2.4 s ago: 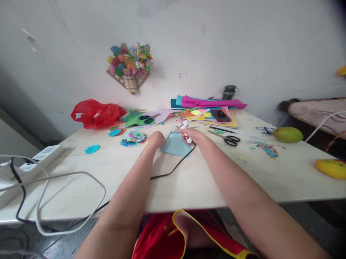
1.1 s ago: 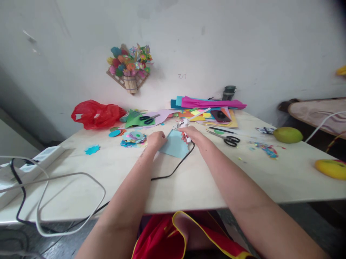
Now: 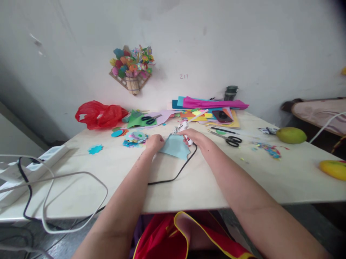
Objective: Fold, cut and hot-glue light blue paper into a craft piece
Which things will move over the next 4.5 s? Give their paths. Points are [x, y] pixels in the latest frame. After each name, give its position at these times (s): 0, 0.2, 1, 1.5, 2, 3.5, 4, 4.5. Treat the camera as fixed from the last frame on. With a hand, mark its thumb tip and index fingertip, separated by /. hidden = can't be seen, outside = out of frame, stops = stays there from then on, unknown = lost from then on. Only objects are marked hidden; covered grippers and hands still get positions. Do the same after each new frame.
left hand: [163, 143]/[163, 142] [163, 142]/[163, 142] [163, 142]/[162, 142] [163, 141]/[162, 141] [163, 142]/[161, 141] [157, 147]/[158, 146] stops

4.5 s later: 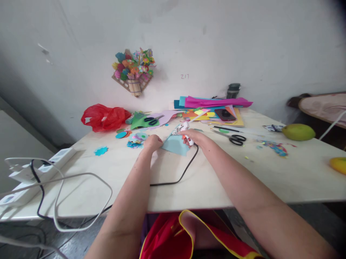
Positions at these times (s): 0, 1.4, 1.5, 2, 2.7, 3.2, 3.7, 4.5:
white hot glue gun: [184, 131] [180, 134] [181, 134] [181, 133] [185, 131] [180, 133] [178, 134] [177, 135]
right hand: [178, 133]/[182, 138] [173, 135]/[179, 140] [174, 136]/[181, 140] [174, 135]/[180, 139] [177, 132]/[181, 137] [173, 133]/[178, 140] [172, 136]/[177, 141] [172, 137]/[177, 141]

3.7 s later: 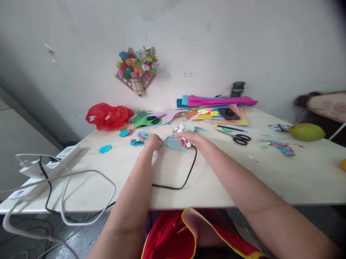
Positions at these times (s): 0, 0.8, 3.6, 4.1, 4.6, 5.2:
white hot glue gun: [181, 133] [180, 134] [178, 135] [179, 135] [184, 132] [190, 128]
right hand: [174, 134]/[180, 140] [174, 136]/[180, 140] [171, 139]/[176, 143] [171, 138]/[177, 143] [178, 132]/[181, 137] [184, 126]/[185, 131]

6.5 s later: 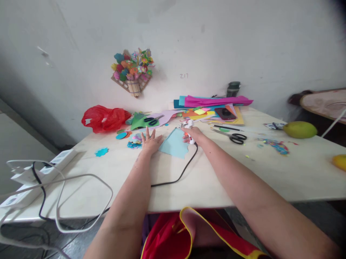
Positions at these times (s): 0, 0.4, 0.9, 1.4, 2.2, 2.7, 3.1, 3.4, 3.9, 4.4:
left hand: [163, 140]/[162, 137] [164, 140]/[163, 136] [165, 141]/[162, 132] [162, 136]/[160, 131] [167, 136]/[164, 131] [168, 136]/[164, 131] [168, 136]/[163, 130] [167, 135]/[162, 128] [165, 138]/[163, 139] [168, 140]/[167, 140]

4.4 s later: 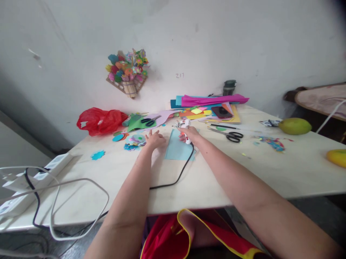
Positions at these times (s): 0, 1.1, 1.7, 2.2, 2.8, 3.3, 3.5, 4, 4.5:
left hand: [165, 140]/[165, 140] [166, 137]/[164, 130] [170, 136]/[166, 132] [168, 136]/[164, 129] [169, 138]/[166, 132] [170, 134]/[165, 131] [170, 134]/[165, 131] [171, 134]/[166, 131] [171, 134]/[171, 130]

